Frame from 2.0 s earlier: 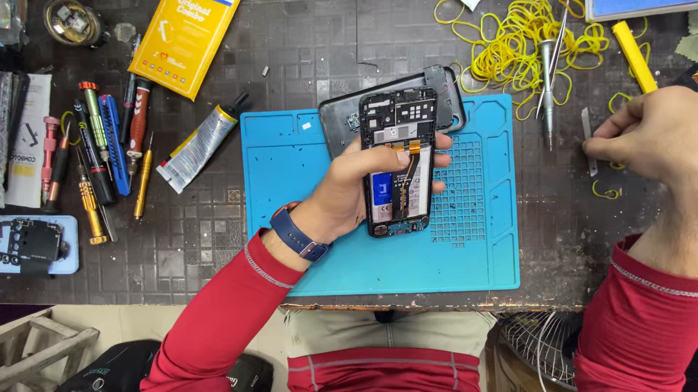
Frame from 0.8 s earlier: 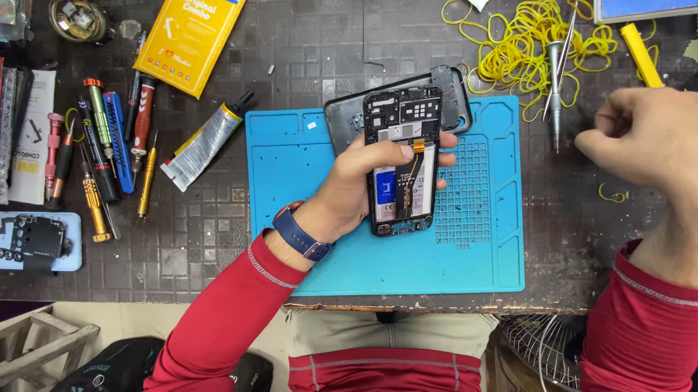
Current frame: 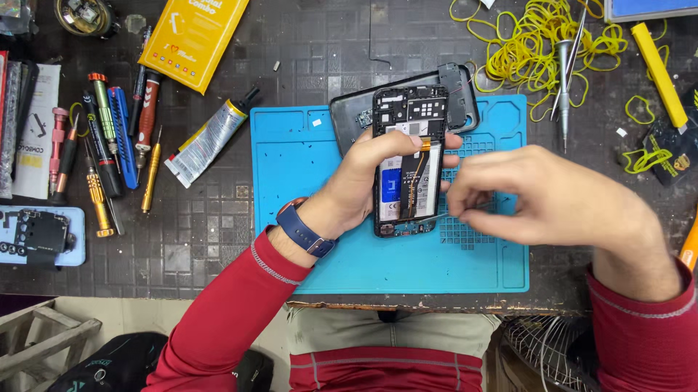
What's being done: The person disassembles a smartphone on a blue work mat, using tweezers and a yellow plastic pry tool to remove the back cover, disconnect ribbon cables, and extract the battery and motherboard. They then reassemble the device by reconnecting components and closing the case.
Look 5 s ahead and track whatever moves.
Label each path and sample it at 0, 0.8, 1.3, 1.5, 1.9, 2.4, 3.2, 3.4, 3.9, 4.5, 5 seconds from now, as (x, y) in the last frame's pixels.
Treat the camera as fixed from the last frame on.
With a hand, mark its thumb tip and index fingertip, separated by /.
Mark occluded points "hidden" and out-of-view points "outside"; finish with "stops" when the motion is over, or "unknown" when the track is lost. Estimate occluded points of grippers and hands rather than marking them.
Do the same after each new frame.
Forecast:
opened black smartphone: (409, 161) (409, 161) (410, 161) (411, 162) (412, 164) (411, 162) (410, 161) (411, 162) (410, 161) (381, 133) (379, 130)
thin metal pry blade: (434, 218) (417, 216) (417, 217) (417, 217) (411, 216) hidden hidden hidden (439, 212) (447, 192) (451, 192)
small blue circuit board: (412, 228) (412, 226) (412, 226) (414, 226) (413, 228) (413, 227) (414, 231) (413, 231) (416, 229) (415, 208) (416, 204)
left hand: (413, 137)/(449, 129) (414, 139)/(455, 136) (414, 140)/(452, 135) (413, 141)/(451, 134) (416, 142)/(454, 140) (414, 142)/(452, 138) (416, 144)/(452, 142) (415, 144)/(452, 142) (412, 139)/(455, 134) (362, 112)/(421, 95) (355, 112)/(414, 90)
right hand: (471, 222)/(463, 208) (448, 223)/(435, 212) (450, 226)/(435, 214) (450, 222)/(432, 211) (452, 214)/(424, 208) (444, 217)/(417, 208) (438, 217)/(422, 208) (438, 222)/(423, 213) (470, 217)/(457, 206) (472, 198)/(467, 190) (473, 197)/(470, 187)

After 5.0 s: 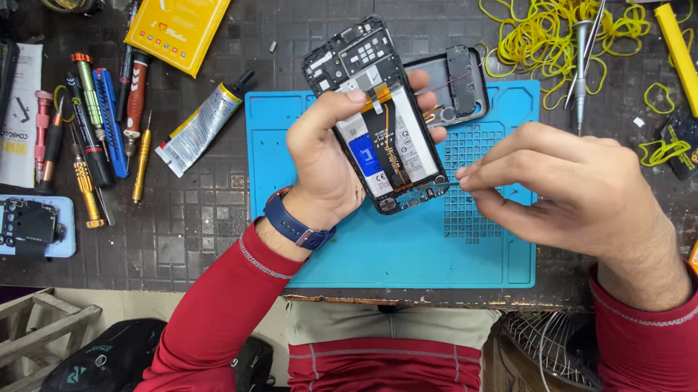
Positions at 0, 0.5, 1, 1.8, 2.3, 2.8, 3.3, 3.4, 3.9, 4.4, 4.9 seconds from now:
opened black smartphone: (377, 117) (371, 112) (369, 111) (388, 134) (380, 127) (374, 118) (364, 109) (359, 105) (350, 100) (346, 98) (345, 95)
thin metal pry blade: (454, 183) (453, 182) (454, 172) (470, 184) (486, 170) hidden hidden hidden (472, 153) stops
small blue circuit board: (417, 196) (413, 190) (413, 189) (424, 235) (426, 213) (426, 213) (433, 206) (437, 204) (458, 195) (464, 161) (504, 70)
left hand: (352, 96)/(416, 73) (339, 90)/(395, 63) (336, 89)/(400, 60) (373, 104)/(438, 98) (365, 100)/(429, 88) (354, 95)/(416, 83) (332, 86)/(396, 61) (326, 82)/(392, 62) (312, 79)/(372, 53) (310, 71)/(376, 50) (313, 68)/(373, 53)
right hand: (477, 189)/(475, 177) (478, 185)/(474, 173) (480, 175)/(475, 163) (468, 198)/(460, 194) (489, 177)/(475, 169) (445, 223)/(447, 172) (434, 221)/(438, 202) (442, 215)/(442, 200) (467, 194)/(479, 197) (482, 156)/(476, 149) (493, 88)/(525, 55)

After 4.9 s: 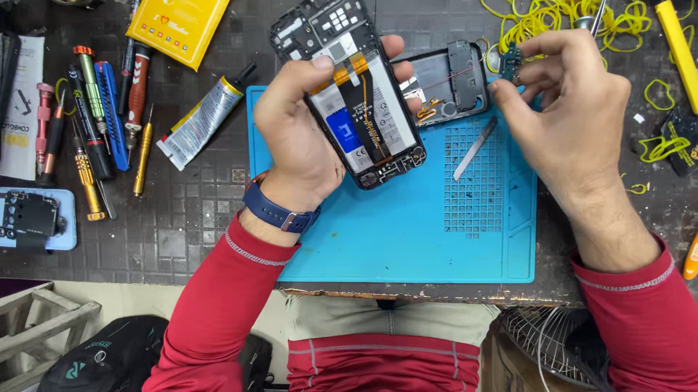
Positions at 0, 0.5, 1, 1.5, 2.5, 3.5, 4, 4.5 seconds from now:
opened black smartphone: (349, 90) (362, 97) (370, 103) (409, 146) (425, 166) (431, 174) (421, 183) (362, 170)
thin metal pry blade: (474, 149) (474, 149) (467, 154) (465, 165) (483, 173) (491, 170) (493, 164) (499, 166)
small blue circuit board: (509, 65) (455, 89) stops
left hand: (317, 63)/(378, 48) (333, 69)/(408, 54) (340, 68)/(418, 69) (410, 115)/(462, 133) (433, 145)/(455, 129) (446, 139)/(457, 118) (461, 187)/(464, 142) (318, 117)/(441, 133)
right hand: (497, 85)/(530, 52) (504, 90)/(521, 64) (484, 163)/(472, 140) (483, 159)/(482, 140) (499, 172)/(491, 142) (503, 164)/(506, 120) (499, 186)/(508, 125) (490, 200)/(503, 119)

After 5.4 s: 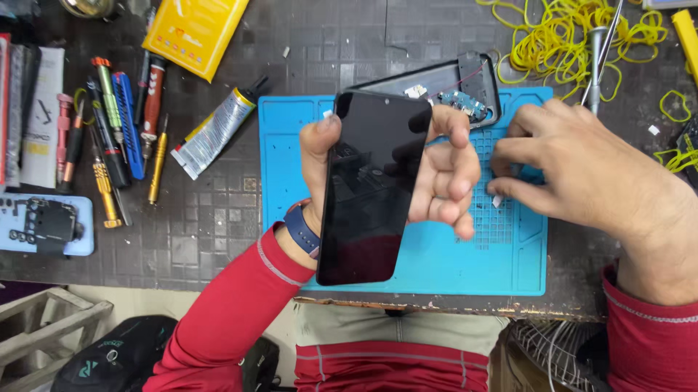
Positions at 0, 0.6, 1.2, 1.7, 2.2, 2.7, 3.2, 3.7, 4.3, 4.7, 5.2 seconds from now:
opened black smartphone: (372, 186) (428, 198) (442, 194) (441, 194) (419, 219) (403, 229) (381, 224) (379, 224) (362, 205) stops
thin metal pry blade: (501, 193) (523, 176) (521, 186) (523, 186) (523, 186) (522, 185) (518, 188) stops
left hand: (319, 120)/(436, 158) (476, 180)/(466, 135) (455, 192)/(464, 151) (461, 187)/(479, 145) (456, 212)/(457, 168) (414, 212)/(432, 184) (347, 197)/(417, 192) (345, 194)/(410, 192) (310, 124)/(397, 164) (305, 114)/(393, 162) (318, 105)/(393, 162)
right hand: (498, 194)/(501, 171) (522, 185)/(518, 155) (528, 187)/(526, 162) (532, 196)/(527, 169) (530, 201)/(524, 172) (527, 206)/(523, 177) (523, 201)/(521, 171) stops

